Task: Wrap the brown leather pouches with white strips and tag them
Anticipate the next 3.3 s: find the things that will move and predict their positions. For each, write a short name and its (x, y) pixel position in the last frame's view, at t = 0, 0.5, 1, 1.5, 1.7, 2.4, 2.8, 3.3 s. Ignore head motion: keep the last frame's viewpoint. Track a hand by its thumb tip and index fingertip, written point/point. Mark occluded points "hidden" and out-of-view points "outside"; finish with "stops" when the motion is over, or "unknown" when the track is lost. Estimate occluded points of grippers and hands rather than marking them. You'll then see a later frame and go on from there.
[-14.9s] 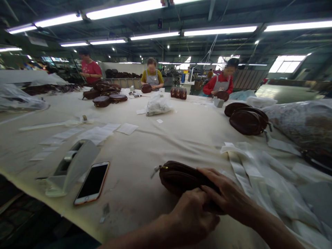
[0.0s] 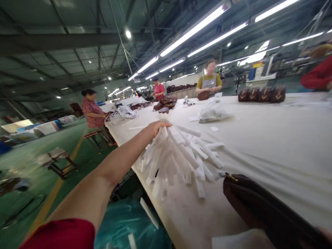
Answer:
brown leather pouch: hidden hidden (272, 223) (267, 215) (272, 217) (304, 238) (301, 231) (297, 225)
bunch of short white strips: (174, 156) (197, 153) stops
short narrow white strip: hidden hidden hidden (207, 161) (224, 160) (306, 219) (300, 213) (293, 207)
left hand: (168, 121)/(168, 124) (194, 130)/(187, 126) (187, 170)/(188, 171) (200, 171)/(198, 171) (211, 169)/(208, 165) (270, 199)/(279, 200) (262, 192)/(275, 196) (278, 216)/(275, 196)

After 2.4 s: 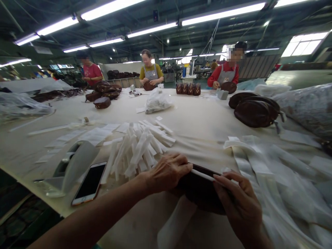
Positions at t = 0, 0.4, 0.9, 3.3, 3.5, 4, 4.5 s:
brown leather pouch: (202, 190) (200, 187) (200, 183) (209, 192) (208, 191) (209, 195) (204, 190)
short narrow white strip: (203, 176) (200, 174) (198, 170) (212, 180) (212, 179) (210, 180) (209, 176)
wide white wrapping strip: hidden hidden hidden (282, 201) (282, 197) (250, 169) hidden
left hand: (187, 170)/(192, 168) (182, 168)/(190, 167) (191, 182)/(189, 167) (201, 181)/(203, 169) (201, 180)/(202, 169) (201, 184)/(202, 170) (200, 183)/(200, 168)
right hand: (219, 185)/(215, 178) (218, 181)/(212, 176) (207, 184)/(207, 171) (257, 164)/(267, 170) (269, 169)/(275, 177) (251, 150)/(240, 144) unknown

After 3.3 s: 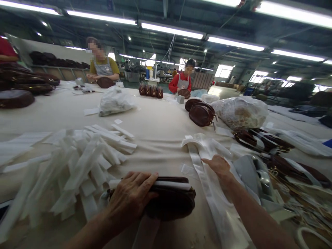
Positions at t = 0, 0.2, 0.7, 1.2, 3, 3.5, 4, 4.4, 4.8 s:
brown leather pouch: (163, 199) (162, 198) (165, 200) (160, 197) (144, 204) (158, 213) (159, 215) (157, 216) (150, 218)
wide white wrapping strip: (218, 181) (218, 178) (194, 166) hidden (121, 221) (145, 215) (149, 215) (150, 218) (151, 217)
left hand: (155, 189)/(158, 175) (155, 188)/(158, 175) (158, 190)/(158, 176) (157, 190)/(157, 173) (135, 178)/(137, 168) (157, 185)/(155, 182) unknown
right hand: (203, 156)/(209, 159) (210, 158)/(214, 163) (194, 149)/(188, 144) unknown

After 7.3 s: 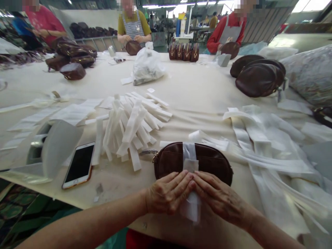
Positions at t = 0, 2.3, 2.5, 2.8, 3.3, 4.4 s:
brown leather pouch: (193, 166) hidden (210, 176) (199, 172) (196, 170) (194, 165)
wide white wrapping strip: (191, 173) hidden (205, 190) (195, 184) (192, 180) (189, 161)
long white foam strip: hidden hidden hidden outside (223, 199) (153, 184)
right hand: (204, 194)/(191, 186) outside unknown

